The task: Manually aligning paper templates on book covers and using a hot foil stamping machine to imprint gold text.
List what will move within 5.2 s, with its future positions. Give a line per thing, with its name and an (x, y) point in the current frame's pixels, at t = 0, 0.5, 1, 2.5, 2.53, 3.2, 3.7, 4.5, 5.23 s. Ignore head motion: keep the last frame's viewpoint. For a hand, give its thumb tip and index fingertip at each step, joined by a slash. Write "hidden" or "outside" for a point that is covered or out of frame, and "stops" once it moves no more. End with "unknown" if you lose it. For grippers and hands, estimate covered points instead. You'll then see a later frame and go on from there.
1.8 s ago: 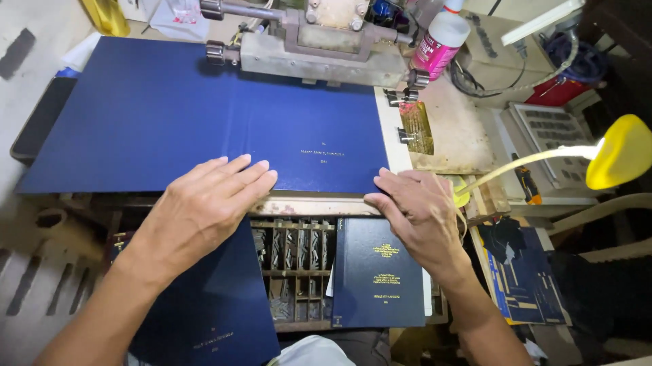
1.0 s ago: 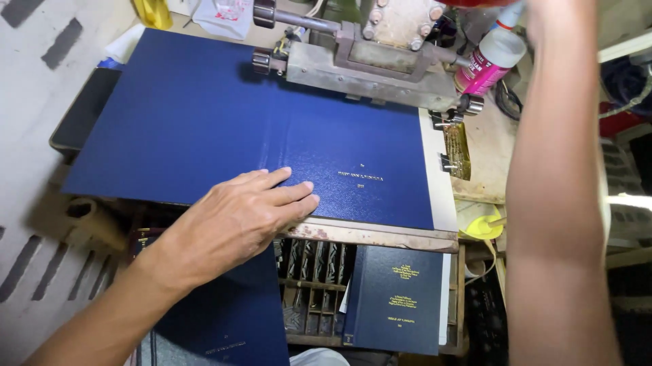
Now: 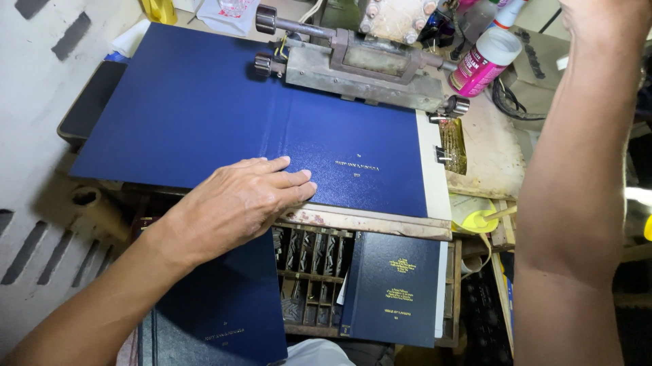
large blue book cover with short gold text: (267, 124) (268, 122) (253, 144) (210, 327) (212, 325) (213, 305) (218, 314) stops
navy hardbound thesis with gold paragraphs: (393, 289) (393, 289) (393, 289) (395, 293) (395, 292) (390, 287) (399, 303) (403, 298) (403, 293)
left hand: (283, 205)/(313, 189) (287, 204)/(314, 185) (174, 194)/(199, 152) (135, 339)/(135, 329) (136, 337)/(134, 328) (127, 337)/(80, 331) (128, 340)/(74, 341) (130, 324)/(132, 352) (137, 336)/(142, 330)

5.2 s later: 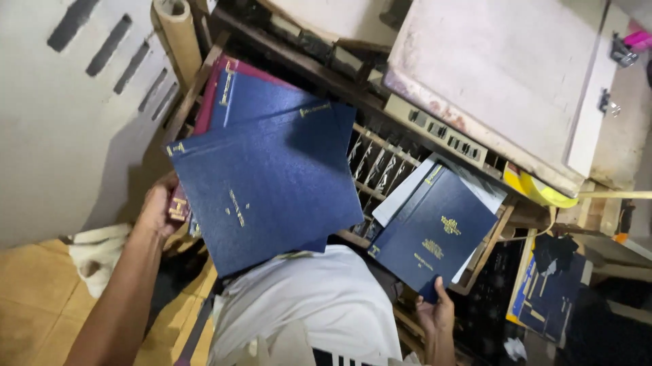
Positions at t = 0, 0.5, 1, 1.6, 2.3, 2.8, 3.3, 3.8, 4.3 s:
large blue book cover with short gold text: (267, 185) (267, 185) (267, 185) (267, 185) (269, 194) (281, 170) (317, 112) stops
navy hardbound thesis with gold paragraphs: (434, 233) (431, 234) (447, 230) (450, 222) (447, 278) (408, 273) (260, 251) (263, 207) (272, 188)
left hand: (181, 182)/(185, 179) (177, 175)/(183, 188) (182, 171)/(178, 173) (187, 160)/(198, 163) (212, 249)/(153, 241) (285, 248)/(283, 243) (220, 250)/(229, 267) (165, 215)/(189, 234) (142, 194)/(180, 224)
right hand: (439, 280)/(436, 281) (433, 278)/(433, 277) (438, 276)/(435, 274) (453, 266)/(449, 260) (463, 332)/(456, 314) (447, 331)/(435, 313) (342, 286)/(329, 261) (334, 220)/(324, 213) (340, 201)/(330, 201)

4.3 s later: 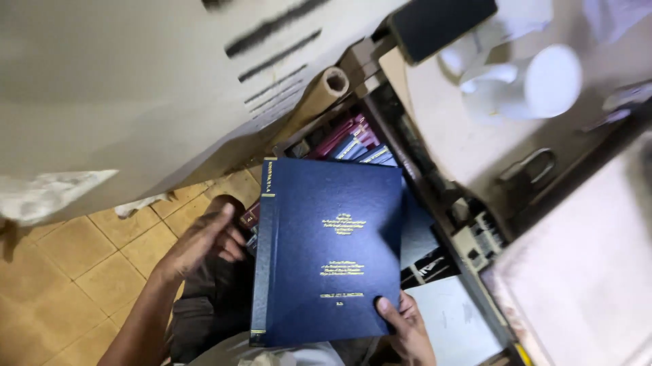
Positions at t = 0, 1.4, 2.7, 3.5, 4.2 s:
navy hardbound thesis with gold paragraphs: (328, 251) outside hidden hidden hidden
left hand: (228, 207)/(241, 241) outside unknown
right hand: (380, 303)/(369, 292) outside unknown

